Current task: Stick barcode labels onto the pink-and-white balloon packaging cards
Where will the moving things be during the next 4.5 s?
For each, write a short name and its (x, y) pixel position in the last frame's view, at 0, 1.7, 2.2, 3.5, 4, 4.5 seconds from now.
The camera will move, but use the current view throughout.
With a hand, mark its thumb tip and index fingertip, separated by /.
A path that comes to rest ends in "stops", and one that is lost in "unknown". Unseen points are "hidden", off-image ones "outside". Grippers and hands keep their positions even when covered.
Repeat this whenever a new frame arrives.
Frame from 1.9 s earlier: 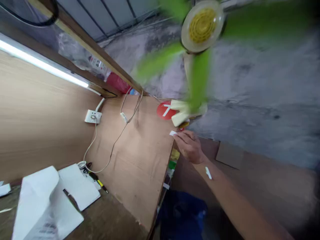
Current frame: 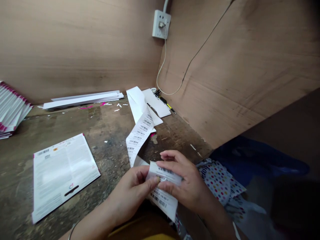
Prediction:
long barcode label backing strip: (161, 189) hidden (170, 167) hidden hidden (170, 174)
white barcode label: (166, 172) outside outside stops
white barcode label: hidden hidden hidden (273, 121) (314, 71) outside
right hand: (161, 182)/(159, 163) outside (193, 153)/(197, 137) (259, 126)/(253, 121) outside/(304, 79) (179, 164)/(185, 144)

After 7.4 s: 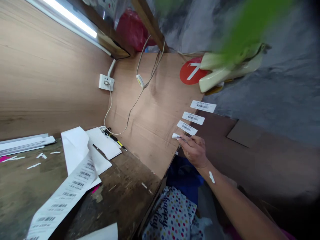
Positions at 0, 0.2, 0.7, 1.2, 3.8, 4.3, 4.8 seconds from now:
white barcode label: hidden hidden (102, 227) outside (179, 149) stops
right hand: (181, 142)/(179, 139) (184, 150)/(182, 146) (107, 225)/(117, 206) outside (105, 231)/(111, 222) outside outside

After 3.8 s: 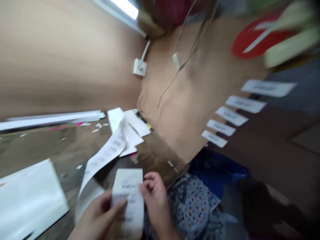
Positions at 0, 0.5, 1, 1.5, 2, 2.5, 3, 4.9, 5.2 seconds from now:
long barcode label backing strip: (127, 200) (120, 228) (122, 230) (121, 230) (121, 230) (122, 232) (124, 234) (125, 207) (128, 209)
white barcode label: (128, 185) (128, 198) (123, 209) (122, 213) (121, 210) (121, 212) (122, 213) (180, 165) (179, 170)
white barcode label: hidden hidden hidden hidden hidden hidden hidden (129, 199) (130, 190)
white barcode label: hidden hidden hidden hidden hidden hidden hidden (123, 223) (129, 209)
left hand: (128, 200)/(127, 202) (127, 210)/(131, 209) (128, 207)/(126, 217) (127, 207)/(122, 222) (125, 214)/(122, 223) (125, 215)/(122, 226) (125, 219)/(125, 228) (128, 207)/(132, 209) (135, 204)/(136, 199)
right hand: (144, 183)/(147, 179) (124, 207)/(120, 194) (127, 203)/(124, 204) (126, 203)/(121, 208) (123, 206)/(117, 209) (125, 205)/(124, 207) (125, 206)/(124, 208) (182, 170)/(179, 167) (141, 191)/(146, 180)

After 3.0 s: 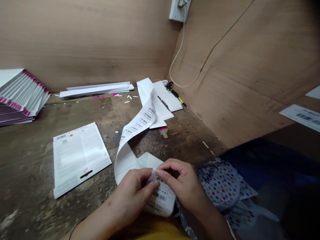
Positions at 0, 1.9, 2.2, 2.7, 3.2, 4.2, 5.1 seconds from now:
long barcode label backing strip: (159, 195) (159, 173) (163, 176) (155, 188) (156, 187) (158, 178) (150, 166)
white barcode label: (157, 177) (230, 147) (230, 153) stops
white barcode label: hidden (162, 170) (166, 162) (162, 172) (160, 170) (219, 152) (221, 155)
white barcode label: hidden (158, 187) (164, 177) (163, 191) (162, 180) (159, 175) (162, 171)
left hand: (159, 183)/(159, 189) (163, 174)/(165, 176) (172, 175)/(170, 170) (165, 182)/(168, 184) (164, 179)/(169, 181) (157, 175)/(161, 175) (159, 171)/(158, 182)
right hand: (159, 172)/(158, 173) (234, 154)/(227, 150) (177, 164)/(181, 155) (164, 177)/(158, 167) (163, 168)/(159, 170) (229, 156)/(225, 152) (159, 174)/(155, 163)

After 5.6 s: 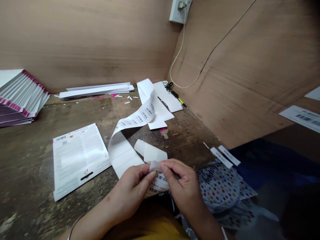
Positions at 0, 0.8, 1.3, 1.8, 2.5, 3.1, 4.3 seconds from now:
long barcode label backing strip: (153, 170) (153, 163) (159, 165) (152, 163) (151, 159) (159, 162) (153, 159)
white barcode label: (157, 167) (210, 154) (215, 160) (215, 160) (215, 160) (215, 160) hidden
white barcode label: hidden (161, 169) (165, 163) (159, 168) (235, 171) (218, 170) (218, 170)
white barcode label: hidden hidden (161, 178) (159, 174) (157, 169) (165, 169) (206, 144)
left hand: (161, 172)/(167, 181) (156, 172)/(158, 168) (165, 168)/(168, 163) (159, 169)/(161, 176) (156, 168)/(158, 164) (162, 164)/(165, 161) (154, 167)/(158, 169)
right hand: (161, 166)/(157, 168) (210, 160)/(207, 155) (173, 159)/(177, 147) (159, 171)/(154, 161) (227, 161)/(224, 157) (191, 166)/(193, 150) (213, 146)/(208, 145)

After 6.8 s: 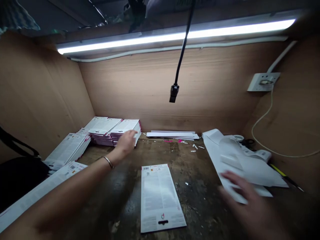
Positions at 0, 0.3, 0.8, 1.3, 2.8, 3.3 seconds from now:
small stack of pink-and-white packaging cards: (127, 126) (129, 126) (129, 127) (123, 123) (152, 125) (161, 185)
left hand: (137, 140)/(139, 135) (132, 129)/(129, 124) (130, 130)/(129, 126) (131, 129)/(129, 127) (138, 147)/(147, 139) (168, 213)/(173, 180)
right hand: (207, 190)/(205, 179) (163, 197)/(159, 187) (166, 196)/(161, 187) (166, 196)/(161, 188) (177, 179)/(174, 174) (185, 175)/(178, 178)

